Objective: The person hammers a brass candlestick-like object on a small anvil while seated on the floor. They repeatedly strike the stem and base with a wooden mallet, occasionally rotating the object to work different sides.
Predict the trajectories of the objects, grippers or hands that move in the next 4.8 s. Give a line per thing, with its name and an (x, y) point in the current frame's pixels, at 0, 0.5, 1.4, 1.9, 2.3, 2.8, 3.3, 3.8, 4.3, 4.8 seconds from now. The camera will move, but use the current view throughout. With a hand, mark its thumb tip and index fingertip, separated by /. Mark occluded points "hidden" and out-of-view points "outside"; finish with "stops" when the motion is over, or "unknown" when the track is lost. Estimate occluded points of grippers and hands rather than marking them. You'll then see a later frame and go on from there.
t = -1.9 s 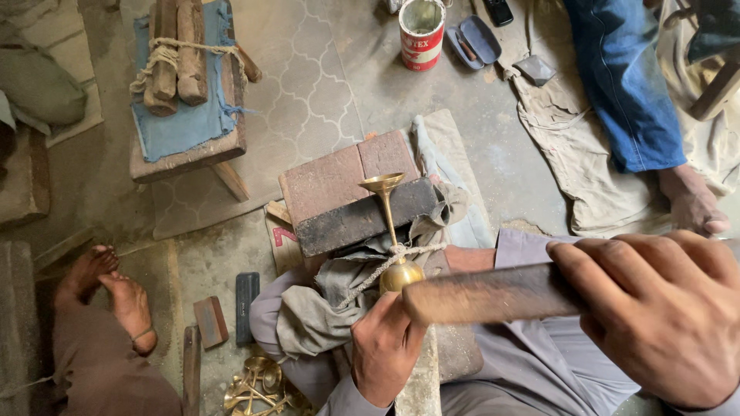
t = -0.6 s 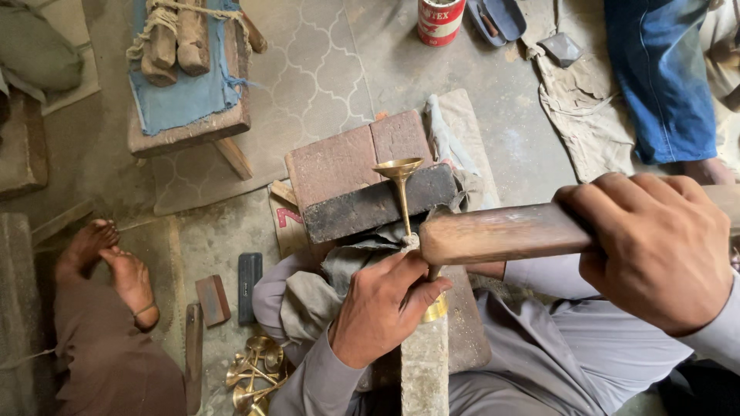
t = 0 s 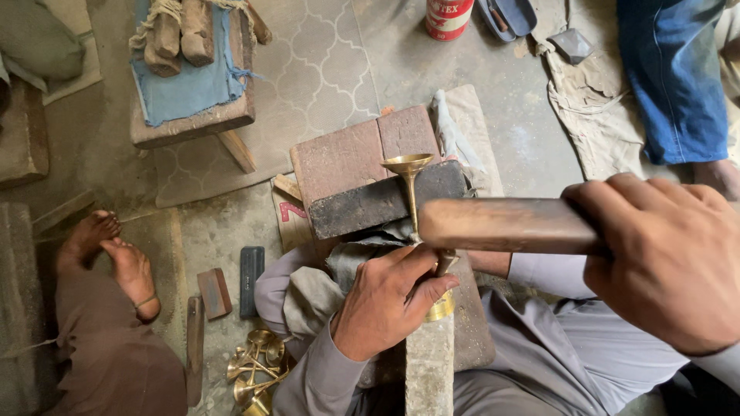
wooden mallet stick: (567, 228) (625, 211) (598, 223) (673, 193) (704, 227) (650, 280) outside (667, 294) outside (704, 279)
small metal chisel: (443, 266) (430, 238) (463, 254) (475, 260) (483, 271) (486, 281) (484, 281) (485, 292) (475, 298) (388, 236)
left hand: (457, 281)/(437, 262) (448, 264)/(439, 227) (470, 275)/(466, 238) (477, 289)/(470, 248) (478, 297)/(484, 257) (479, 312)/(483, 267) (473, 305)/(483, 272) (474, 307)/(479, 284) (468, 310)/(481, 283) (412, 252)/(401, 246)
right hand: (597, 251)/(577, 195) (590, 251)/(635, 235) (616, 244)/(614, 209) (616, 257)/(632, 221) (639, 290)/(632, 262) (665, 296)/(663, 263) (655, 307)/(670, 278) (718, 309)/(721, 275) (703, 316)/(717, 294) (666, 325)/(702, 303)

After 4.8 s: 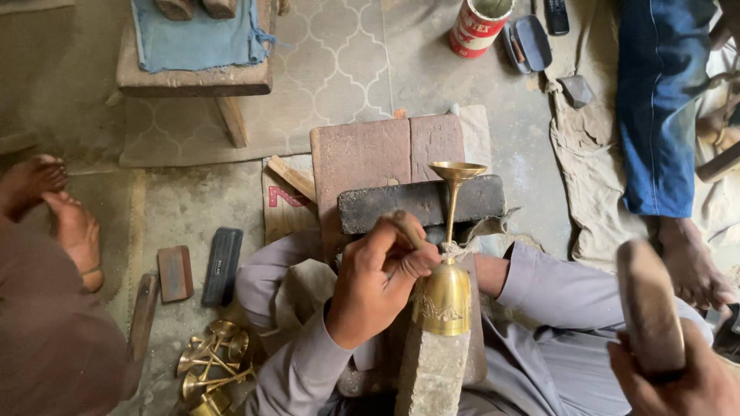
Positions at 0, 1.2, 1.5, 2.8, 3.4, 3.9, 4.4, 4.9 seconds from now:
wooden mallet stick: (651, 314) (521, 146) (546, 187) (579, 216) (588, 219) (604, 257) (616, 254) (578, 243)
small metal chisel: (413, 237) (411, 243) (425, 250) (447, 257) (462, 259) (409, 223) (468, 235) (476, 243)
left hand: (436, 256)/(424, 248) (437, 251)/(415, 249) (447, 257)/(422, 254) (463, 267)/(445, 248) (474, 275)/(459, 245) (430, 233)/(415, 226) (475, 268)/(464, 226) (472, 264)/(473, 239)
right hand: (617, 352)/(647, 334) (582, 187)/(541, 136) (590, 190)/(558, 135) (621, 226)/(594, 176) (629, 246)/(610, 195) (646, 296)/(643, 249) (611, 292)/(628, 261) (580, 275)/(594, 239)

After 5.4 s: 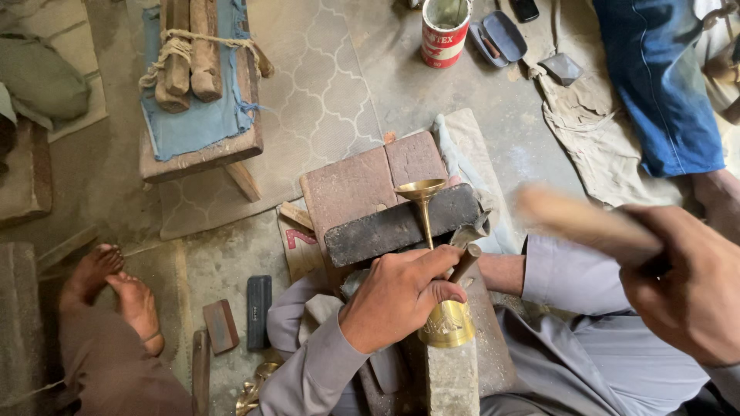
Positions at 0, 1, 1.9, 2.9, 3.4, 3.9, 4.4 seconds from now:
wooden mallet stick: (607, 235) (613, 222) (574, 253) (597, 237) (595, 273) (580, 324) (645, 311)
small metal chisel: (462, 267) (452, 283) (391, 285) (448, 283) (485, 274) (502, 277) (501, 287)
left hand: (473, 289)/(460, 260) (452, 299)/(456, 271) (422, 293)/(405, 287) (465, 296)/(443, 280) (488, 303)/(477, 268) (495, 304)/(511, 262) (483, 310)/(522, 264)
right hand: (613, 263)/(622, 225) (612, 252)/(594, 229) (638, 267)/(606, 215) (625, 247)/(593, 202) (615, 297)/(606, 252) (590, 345)/(601, 312) (592, 338)/(616, 305)

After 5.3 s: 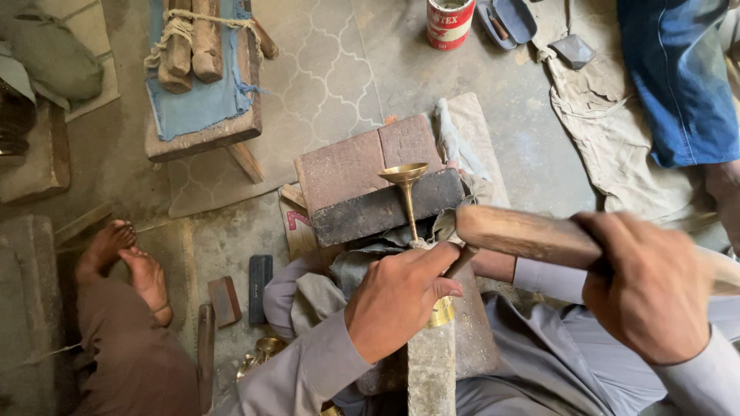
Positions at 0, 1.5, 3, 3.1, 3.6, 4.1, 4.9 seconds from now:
wooden mallet stick: (584, 248) (579, 214) (523, 167) (511, 157) (529, 177) (534, 185) (589, 195)
small metal chisel: (458, 262) (396, 245) (414, 246) (409, 246) (418, 249) (425, 253) (442, 254)
left hand: (460, 290)/(453, 253) (419, 255)/(400, 254) (434, 256)/(415, 252) (431, 256)/(413, 253) (437, 258)/(417, 257) (447, 263)/(420, 257) (454, 269)/(439, 244)
right hand: (596, 269)/(597, 222) (664, 232)/(629, 158) (558, 169)/(523, 126) (547, 172)/(518, 128) (588, 191)/(549, 139) (589, 191)/(551, 146) (622, 227)/(600, 171)

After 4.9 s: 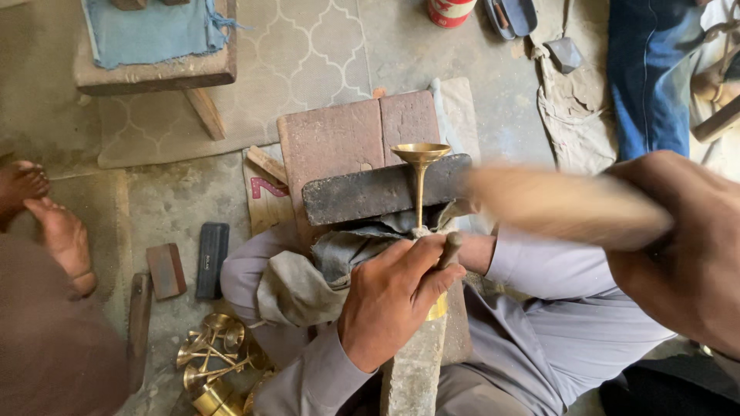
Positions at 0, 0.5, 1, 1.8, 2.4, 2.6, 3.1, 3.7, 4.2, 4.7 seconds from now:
wooden mallet stick: (590, 210) (587, 246) (643, 199) (420, 163) (506, 138) (544, 167) (607, 193) (636, 217) (626, 226) (523, 164)
small metal chisel: (446, 254) (487, 259) (374, 267) (378, 284) (403, 265) (402, 266) (440, 257) (446, 259) (468, 269) (409, 255)
left hand: (459, 272)/(443, 244) (487, 280)/(483, 256) (405, 272)/(389, 270) (402, 284)/(392, 279) (424, 281)/(411, 275) (423, 278)/(410, 256) (452, 285)/(444, 243) (455, 288)/(447, 237) (466, 287)/(476, 250) (420, 281)/(413, 253)
right hand: (616, 244)/(604, 188) (616, 270)/(619, 236) (631, 261)/(632, 210) (390, 180)/(384, 159) (605, 164)/(541, 111) (586, 151)/(538, 89) (590, 180)/(537, 130) (566, 186)/(523, 144) (563, 191)/(526, 152) (575, 182)/(542, 147)

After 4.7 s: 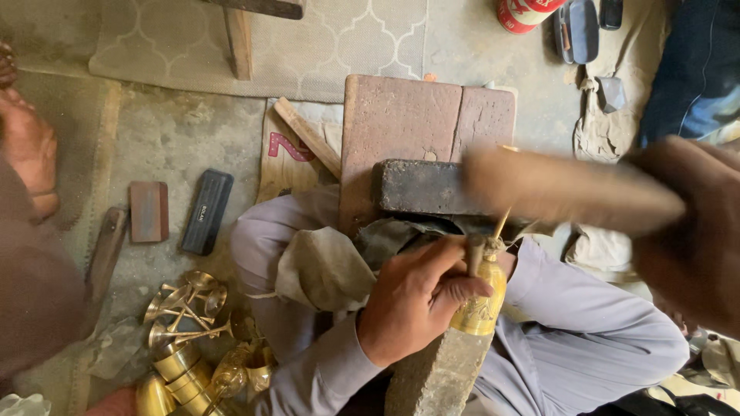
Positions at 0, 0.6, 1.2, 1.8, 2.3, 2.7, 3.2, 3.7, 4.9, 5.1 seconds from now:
wooden mallet stick: (595, 194) (655, 204) (617, 300) (653, 295) (611, 270) (630, 278) (609, 280) (660, 250) (526, 318) (485, 320)
small metal chisel: (474, 260) (490, 272) (521, 292) (523, 248) (536, 261) (529, 270) (517, 270) (506, 273) (308, 340) (334, 373)
left hand: (485, 290)/(475, 258) (501, 300)/(492, 266) (502, 294)/(531, 279) (531, 283)/(517, 240) (534, 285)/(541, 251) (502, 272)/(532, 261) (499, 283)/(530, 255) (489, 288)/(513, 260) (331, 354)/(330, 354) (348, 383)/(345, 364)
right hand: (648, 224)/(622, 182) (642, 278)/(610, 224) (612, 327)/(632, 296) (606, 328)/(632, 308) (633, 301)/(649, 277) (606, 304)/(620, 278) (621, 292)/(629, 266) (622, 290)/(628, 255) (508, 347)/(542, 330) (481, 346)/(498, 321)

